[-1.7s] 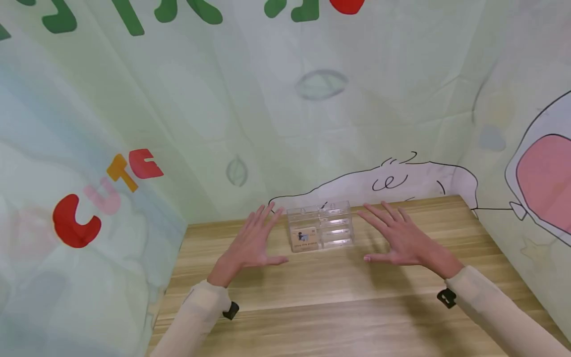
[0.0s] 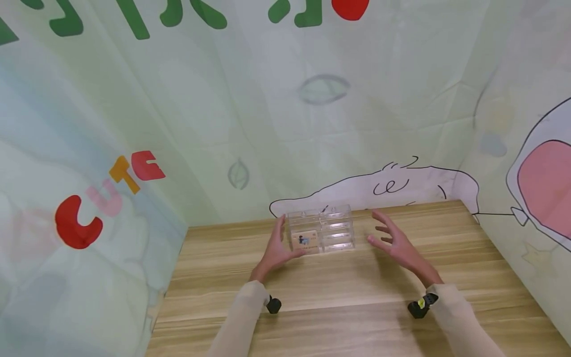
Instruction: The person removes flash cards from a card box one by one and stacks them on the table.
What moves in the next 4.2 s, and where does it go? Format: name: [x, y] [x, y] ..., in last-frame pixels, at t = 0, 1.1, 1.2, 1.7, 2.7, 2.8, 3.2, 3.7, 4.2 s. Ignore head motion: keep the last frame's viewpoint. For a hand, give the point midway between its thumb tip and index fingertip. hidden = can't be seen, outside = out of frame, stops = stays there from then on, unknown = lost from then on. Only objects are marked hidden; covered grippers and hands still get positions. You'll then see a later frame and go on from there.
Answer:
right hand: [358, 223] [353, 232] [353, 232] [346, 230] [312, 234] [310, 235] [306, 237] stops

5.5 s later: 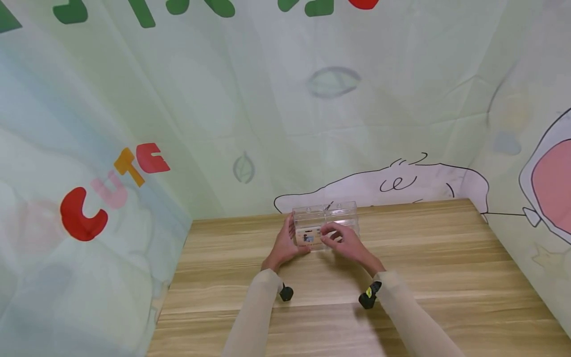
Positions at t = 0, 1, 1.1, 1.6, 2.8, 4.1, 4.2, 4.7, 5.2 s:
orange flash card: [310, 237] [310, 233] [311, 232] [324, 231] [358, 253] [365, 264] stops
right hand: [309, 235] [306, 232] [308, 230] [317, 225] [350, 245] [358, 259] stops

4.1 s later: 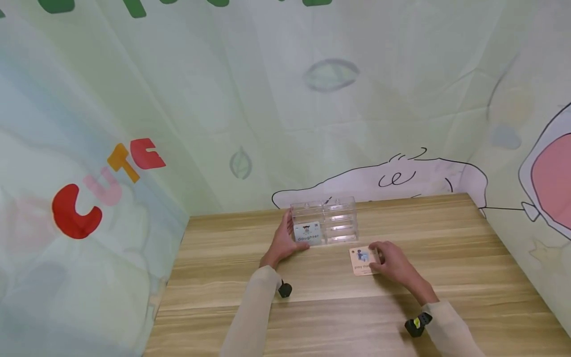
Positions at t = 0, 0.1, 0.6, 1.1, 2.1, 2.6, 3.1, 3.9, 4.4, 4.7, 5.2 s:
right hand: [357, 255] [357, 255] [358, 257] [358, 259] [341, 241] [321, 234] [309, 231] stops

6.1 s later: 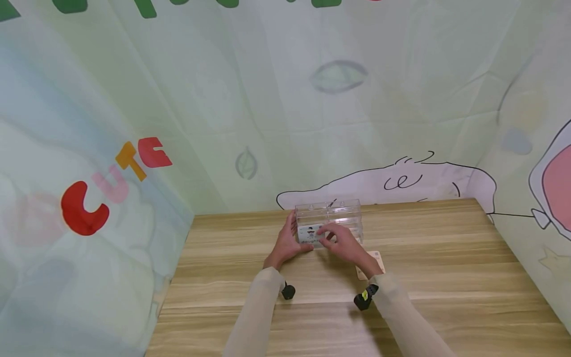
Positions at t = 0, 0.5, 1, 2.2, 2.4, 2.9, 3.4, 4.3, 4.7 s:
pale blue "daughter" flash card: [311, 234] [313, 232] [329, 234] [368, 255] [368, 259] stops
right hand: [307, 236] [310, 231] [320, 228] [360, 244] [360, 248] [360, 253] stops

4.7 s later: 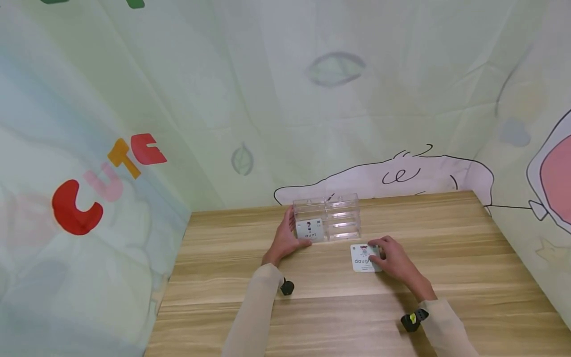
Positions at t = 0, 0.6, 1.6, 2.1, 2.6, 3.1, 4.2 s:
right hand: [356, 249] [356, 249] [356, 245] [348, 229] [329, 226] [314, 228] [310, 228]

